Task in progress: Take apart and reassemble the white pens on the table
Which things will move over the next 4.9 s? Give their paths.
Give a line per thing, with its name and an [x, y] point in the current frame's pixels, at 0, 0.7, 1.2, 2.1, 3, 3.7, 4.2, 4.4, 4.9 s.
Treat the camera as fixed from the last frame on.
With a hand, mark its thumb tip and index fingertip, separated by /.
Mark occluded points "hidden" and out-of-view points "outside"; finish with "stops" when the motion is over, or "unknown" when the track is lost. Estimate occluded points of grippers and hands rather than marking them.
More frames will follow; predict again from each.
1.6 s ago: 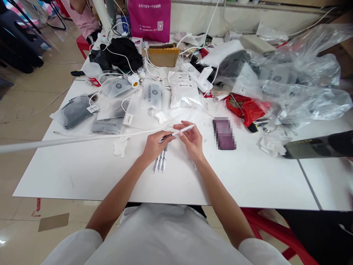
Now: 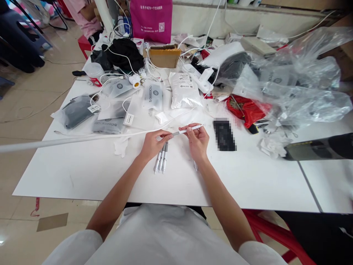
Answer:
white pen with grey grip: [185, 131] [201, 132] [199, 133] [190, 135] [169, 158] stops
white pen with grey grip: [196, 166] [196, 166] [196, 166] hidden [193, 154] [183, 138] [179, 134] stops
left hand: [173, 135]/[172, 137] [169, 130]/[169, 133] [168, 130]/[169, 132] [179, 142]/[179, 138] [174, 143]/[178, 143] [172, 142]/[176, 131] [168, 134]/[169, 136] [164, 131]/[164, 138] [174, 138]/[172, 132]
right hand: [188, 127]/[189, 127] [221, 121]/[209, 135] [220, 122]/[208, 136] [212, 124]/[198, 136] [185, 164]/[190, 156] [193, 145]/[188, 141] [185, 138]/[178, 136] stops

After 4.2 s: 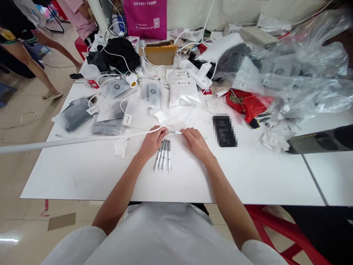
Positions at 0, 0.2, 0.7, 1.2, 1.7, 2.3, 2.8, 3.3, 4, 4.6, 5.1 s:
white pen with grey grip: [178, 132] [179, 134] [179, 133] [176, 136] [173, 135] [178, 130] [177, 135] [179, 133] [179, 136] [172, 118] [174, 120]
left hand: [167, 133]/[168, 135] [163, 130]/[164, 137] [173, 136]/[172, 131] [174, 138]/[174, 135] [166, 132]/[169, 134] [165, 132]/[167, 130] [172, 138]/[172, 135] [169, 135]/[170, 136] [172, 138]/[176, 134] [168, 132]/[172, 133] [170, 133]/[173, 132]
right hand: [184, 136]/[177, 134] [184, 136]/[177, 134] [185, 136]/[180, 134] [179, 137]/[175, 135] [178, 139]/[173, 134] [188, 133]/[182, 131] [183, 137]/[177, 133] [184, 134]/[183, 131] [180, 138]/[175, 131] [165, 122]/[169, 118] [168, 124]/[173, 121]

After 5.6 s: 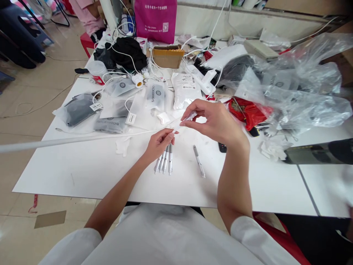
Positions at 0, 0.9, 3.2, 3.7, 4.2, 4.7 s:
white pen with grey grip: [189, 119] [207, 117] hidden hidden [224, 139] [189, 139]
left hand: [173, 134]/[177, 135] [173, 134]/[178, 135] [173, 134]/[176, 134] [174, 135]/[176, 135] [180, 142]/[180, 141] [181, 142]/[181, 143]
right hand: [180, 124]/[185, 120] [188, 117]/[191, 121] unknown

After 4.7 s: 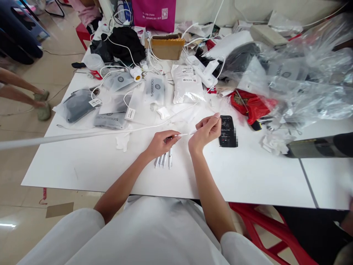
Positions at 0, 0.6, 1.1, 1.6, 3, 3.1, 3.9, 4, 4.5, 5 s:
white pen with grey grip: [189, 134] [177, 133] [180, 129] [177, 134] [180, 131] [180, 131] [196, 122] [205, 120] [214, 130] [210, 126]
left hand: [180, 137]/[181, 138] [177, 138]/[180, 135] [175, 134]/[177, 129] [175, 135]/[175, 135] [172, 130]/[170, 126] [171, 129]/[169, 128] [174, 133]/[172, 123] [171, 128]/[170, 123] [176, 136]/[176, 130] [177, 140]/[177, 139]
right hand: [220, 114]/[207, 127] [178, 129]/[175, 131] [181, 130]/[180, 127] [180, 136]/[177, 135] [183, 134]/[179, 131] [182, 134]/[179, 131] [200, 123]/[200, 125] [211, 119]/[210, 122] [235, 120]/[226, 132] [235, 121]/[215, 129]

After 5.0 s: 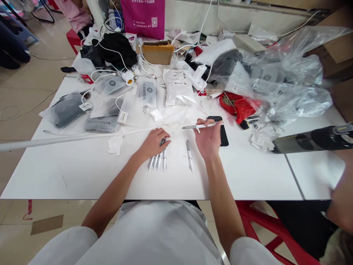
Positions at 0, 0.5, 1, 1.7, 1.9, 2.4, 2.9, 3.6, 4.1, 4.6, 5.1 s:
white pen with grey grip: [201, 126] [166, 155] stops
white pen with grey grip: [189, 155] [189, 155] [188, 153] [178, 132] [177, 126] [177, 132] [176, 136] [174, 136] stops
left hand: [170, 141]/[170, 140] [168, 138]/[168, 140] [168, 140]/[168, 141] [166, 133]/[167, 132] [162, 128]/[163, 126] [166, 130]/[165, 133] [165, 129]/[163, 136] [168, 134]/[168, 138] [170, 138]/[171, 139] stops
right hand: [223, 120]/[206, 129] [163, 172]/[164, 155] [191, 157]/[191, 156] [177, 138]/[178, 132] [183, 134]/[189, 125] [183, 133]/[195, 125] [176, 137]/[183, 129] [177, 139]/[176, 138] [178, 139]/[176, 138] [176, 142]/[173, 136] [177, 142]/[171, 136]

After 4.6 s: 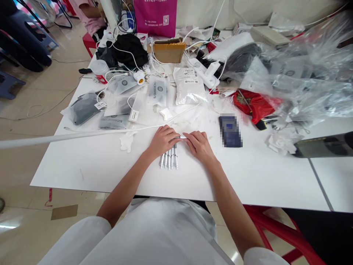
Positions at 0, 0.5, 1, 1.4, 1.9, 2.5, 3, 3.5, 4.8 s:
white pen with grey grip: [184, 137] [182, 137] [184, 138] [185, 134] [187, 131] [187, 133] [189, 131] [187, 133] [185, 136]
left hand: [182, 139]/[180, 139] [182, 139]/[181, 139] [180, 137]/[179, 141] [179, 136]/[179, 135] [175, 133]/[178, 131] [176, 134]/[178, 134] [175, 132]/[177, 132] [177, 135]/[179, 133] [182, 139]/[180, 136]
right hand: [186, 141]/[183, 135] [186, 141]/[181, 135] [191, 139]/[184, 138] [192, 137]/[188, 134] [197, 135]/[193, 133] [198, 136]/[192, 134] [201, 135]/[195, 133] [197, 137]/[191, 134] [192, 139]/[187, 136]

